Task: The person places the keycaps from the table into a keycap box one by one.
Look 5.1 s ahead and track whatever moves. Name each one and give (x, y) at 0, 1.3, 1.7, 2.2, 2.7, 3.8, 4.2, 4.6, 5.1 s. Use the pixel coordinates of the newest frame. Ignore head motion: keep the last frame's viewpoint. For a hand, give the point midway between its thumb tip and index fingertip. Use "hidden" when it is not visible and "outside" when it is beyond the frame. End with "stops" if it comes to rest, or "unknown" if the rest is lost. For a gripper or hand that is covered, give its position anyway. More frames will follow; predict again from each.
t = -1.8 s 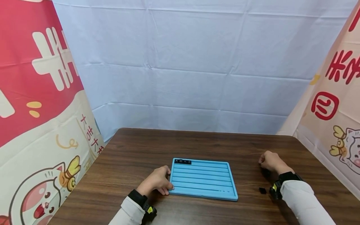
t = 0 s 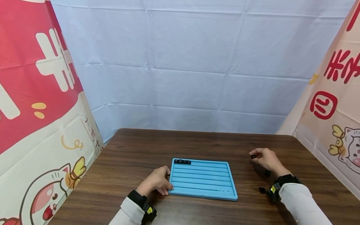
black keycap: (253, 156) (247, 157) (246, 158) (241, 157) (231, 157) (216, 160) (210, 163) (205, 164) (199, 164)
right hand: (255, 157) (250, 157) (249, 158) (244, 157) (235, 158) (220, 161) (214, 164) (209, 165) (204, 166)

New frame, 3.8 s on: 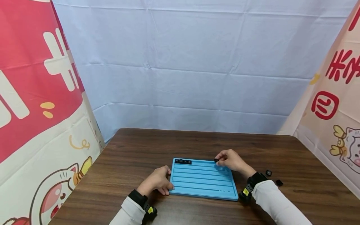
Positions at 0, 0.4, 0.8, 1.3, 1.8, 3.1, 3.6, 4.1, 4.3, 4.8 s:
black keycap: (217, 160) (211, 163) (206, 164) (200, 164) (197, 163) (193, 162) stops
right hand: (220, 161) (214, 164) (210, 165) (205, 166) (202, 164) (199, 163) (198, 163) (198, 163) (197, 163) (200, 159)

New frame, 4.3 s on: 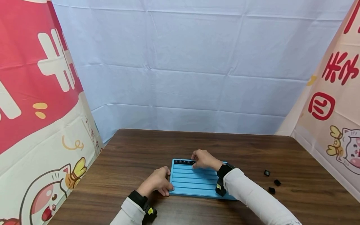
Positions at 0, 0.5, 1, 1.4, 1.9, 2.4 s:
right hand: (196, 163) (199, 160) (202, 161) (213, 160) (225, 160) (235, 164)

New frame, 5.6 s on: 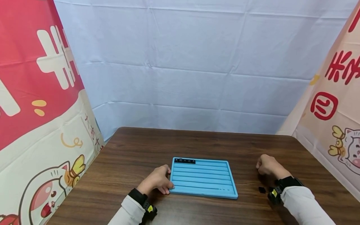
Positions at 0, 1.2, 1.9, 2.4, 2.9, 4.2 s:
black keycap: hidden hidden (247, 161) (247, 159) (243, 159) (221, 161)

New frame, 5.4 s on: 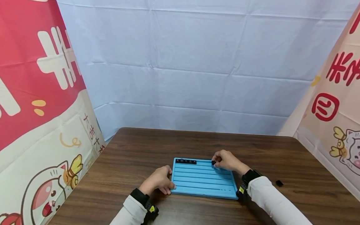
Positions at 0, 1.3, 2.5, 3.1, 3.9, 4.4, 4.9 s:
black keycap: (214, 162) (202, 161) (198, 162) stops
right hand: (217, 163) (207, 162) (203, 163) (203, 162) (202, 159) (203, 159) (210, 163)

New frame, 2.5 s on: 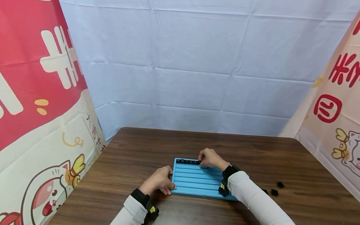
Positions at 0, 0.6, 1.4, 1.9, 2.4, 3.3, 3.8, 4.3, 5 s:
right hand: (204, 163) (204, 163) (203, 159) (204, 160) (211, 163) (227, 170) (235, 173) (242, 179) (256, 187)

